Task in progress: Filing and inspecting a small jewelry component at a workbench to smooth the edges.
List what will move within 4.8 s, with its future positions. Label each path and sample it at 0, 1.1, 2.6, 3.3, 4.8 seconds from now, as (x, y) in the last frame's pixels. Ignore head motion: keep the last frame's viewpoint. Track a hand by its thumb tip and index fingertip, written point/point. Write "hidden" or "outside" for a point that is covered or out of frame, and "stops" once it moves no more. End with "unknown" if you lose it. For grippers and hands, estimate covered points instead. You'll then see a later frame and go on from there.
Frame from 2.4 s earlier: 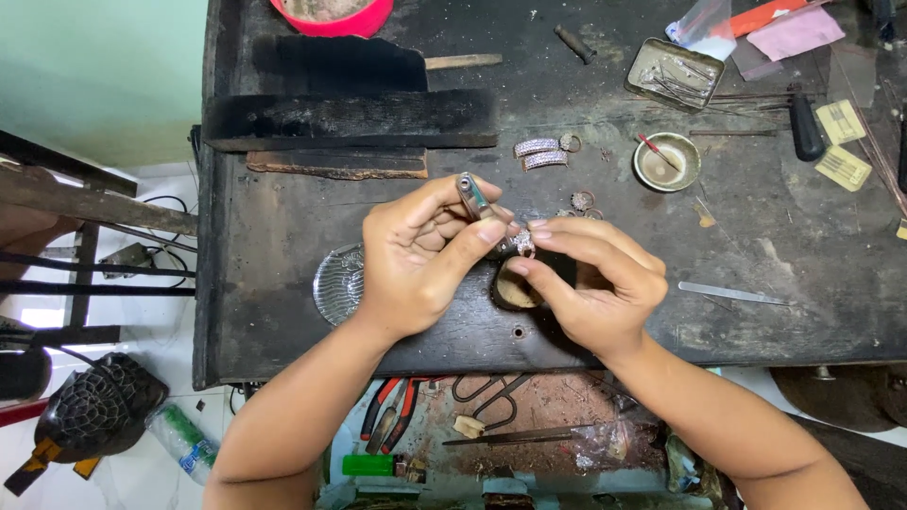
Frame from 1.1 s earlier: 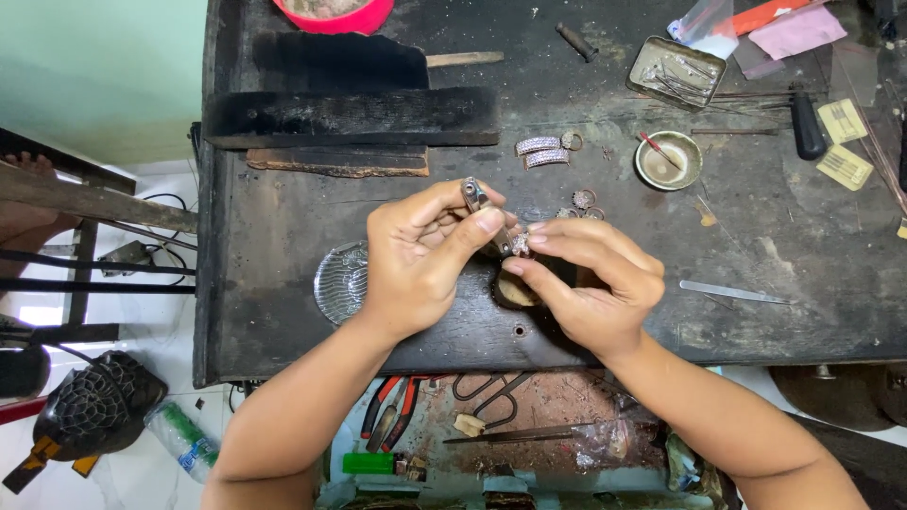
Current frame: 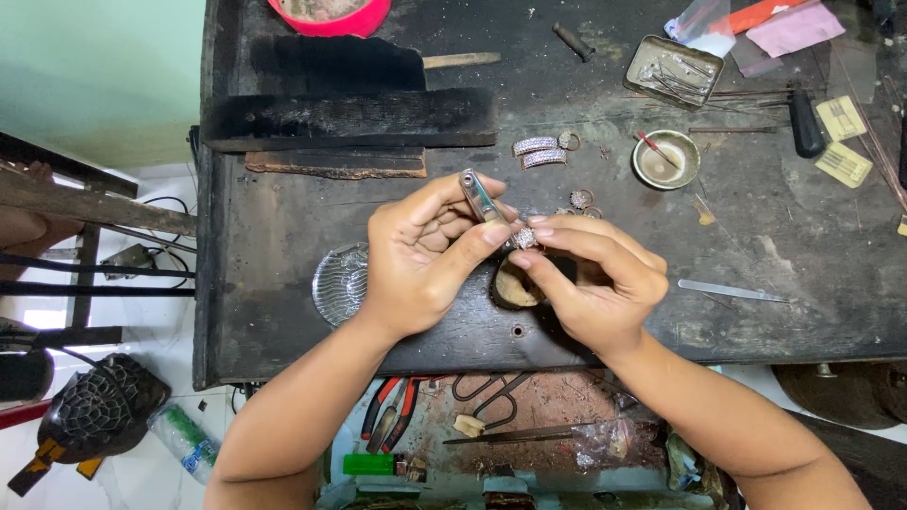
left hand: (504, 227)/(499, 186) (499, 225)/(497, 190) (491, 215)/(493, 188) (493, 217)/(476, 149) (506, 228)/(489, 187)

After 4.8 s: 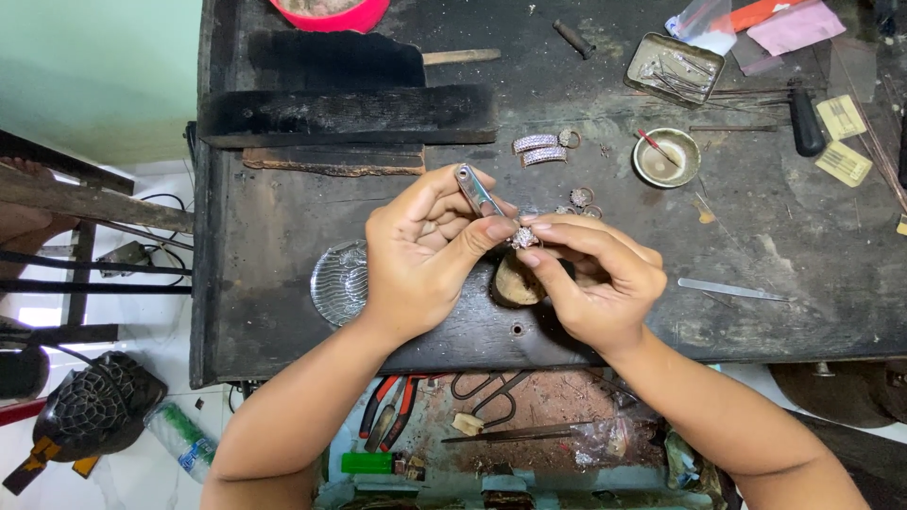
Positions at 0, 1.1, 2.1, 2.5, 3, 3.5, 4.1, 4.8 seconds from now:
left hand: (507, 226)/(490, 185) (500, 217)/(487, 205) (509, 225)/(494, 194) (507, 223)/(493, 197) (504, 221)/(491, 204) (498, 215)/(485, 194) (507, 230)/(492, 198) (508, 226)/(494, 199)

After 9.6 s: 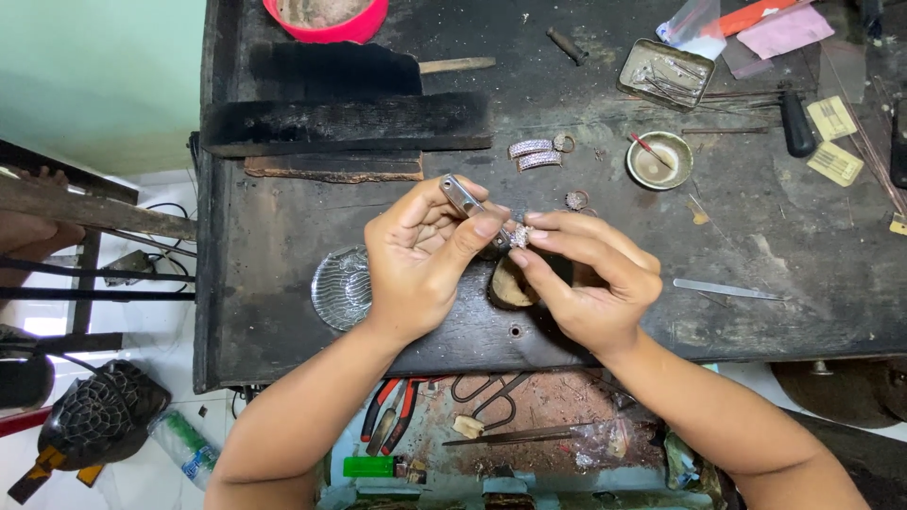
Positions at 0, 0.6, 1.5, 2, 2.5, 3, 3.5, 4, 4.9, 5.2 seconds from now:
silver ring with jeweled cluster: (516, 238) (518, 239) (515, 242) (521, 239) (520, 241) (517, 245) (533, 257) (546, 264) (554, 268) (548, 257)
left hand: (494, 220)/(482, 198) (501, 225)/(489, 198) (491, 217)/(484, 204) (497, 227)/(485, 200) (503, 228)/(492, 205) (493, 220)/(488, 213) (480, 203)/(478, 180) (488, 204)/(481, 162) (501, 224)/(479, 147) (485, 236)/(464, 164)
right hand: (515, 249)/(534, 239) (513, 250)/(534, 242) (513, 254)/(532, 245) (511, 254)/(539, 244) (509, 251)/(538, 245) (505, 256)/(533, 245) (528, 268)/(547, 254) (548, 272)/(564, 251) (554, 280)/(568, 263) (554, 270)/(563, 250)

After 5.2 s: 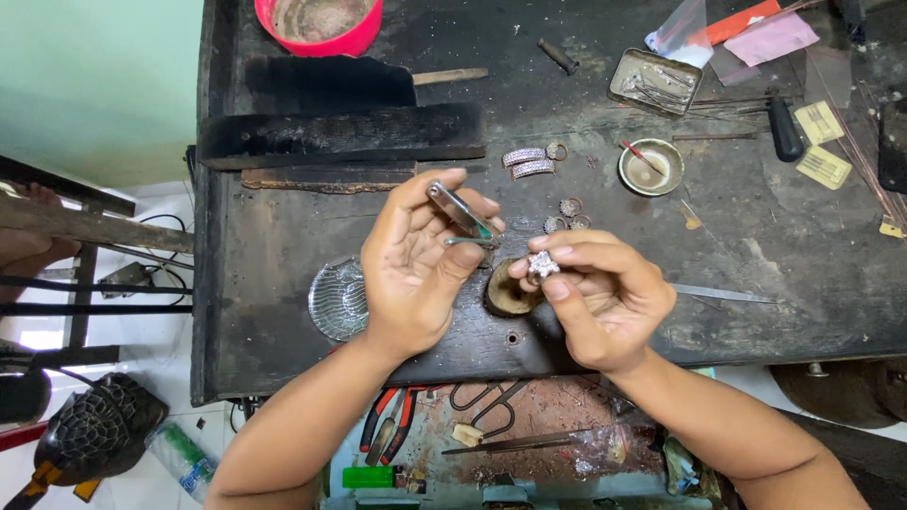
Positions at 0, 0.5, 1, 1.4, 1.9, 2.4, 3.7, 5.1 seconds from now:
metal nail clipper: (462, 214) (461, 208) (460, 200) (457, 200) (462, 229) (480, 254) (476, 241) (474, 233)
silver ring with jeweled cluster: (541, 265) (549, 259) (550, 263) (547, 266) (539, 266) (533, 264) (529, 262) (524, 257)
left hand: (478, 246)/(456, 175) (473, 236)/(452, 167) (473, 220)/(453, 162) (471, 216)/(451, 161) (482, 260)/(453, 193) (495, 284)/(472, 234) (491, 257)/(469, 218) (489, 239)/(469, 210)
right hand: (548, 278)/(556, 258) (549, 278)/(565, 245) (574, 268)/(553, 236) (571, 268)/(548, 229) (535, 285)/(559, 250) (523, 279)/(549, 264) (518, 278)/(548, 260) (512, 272)/(540, 258)

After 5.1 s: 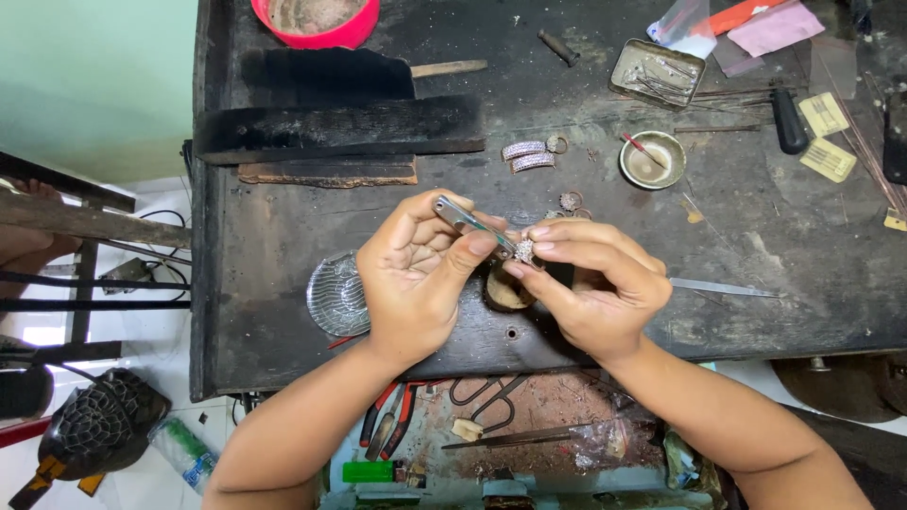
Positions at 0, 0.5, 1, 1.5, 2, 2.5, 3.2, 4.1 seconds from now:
left hand: (488, 233)/(468, 203) (492, 237)/(470, 206) (486, 230)/(471, 210) (476, 227)/(466, 210) (495, 252)/(472, 211) (483, 242)/(465, 209) (488, 238)/(470, 207) (478, 231)/(468, 215)

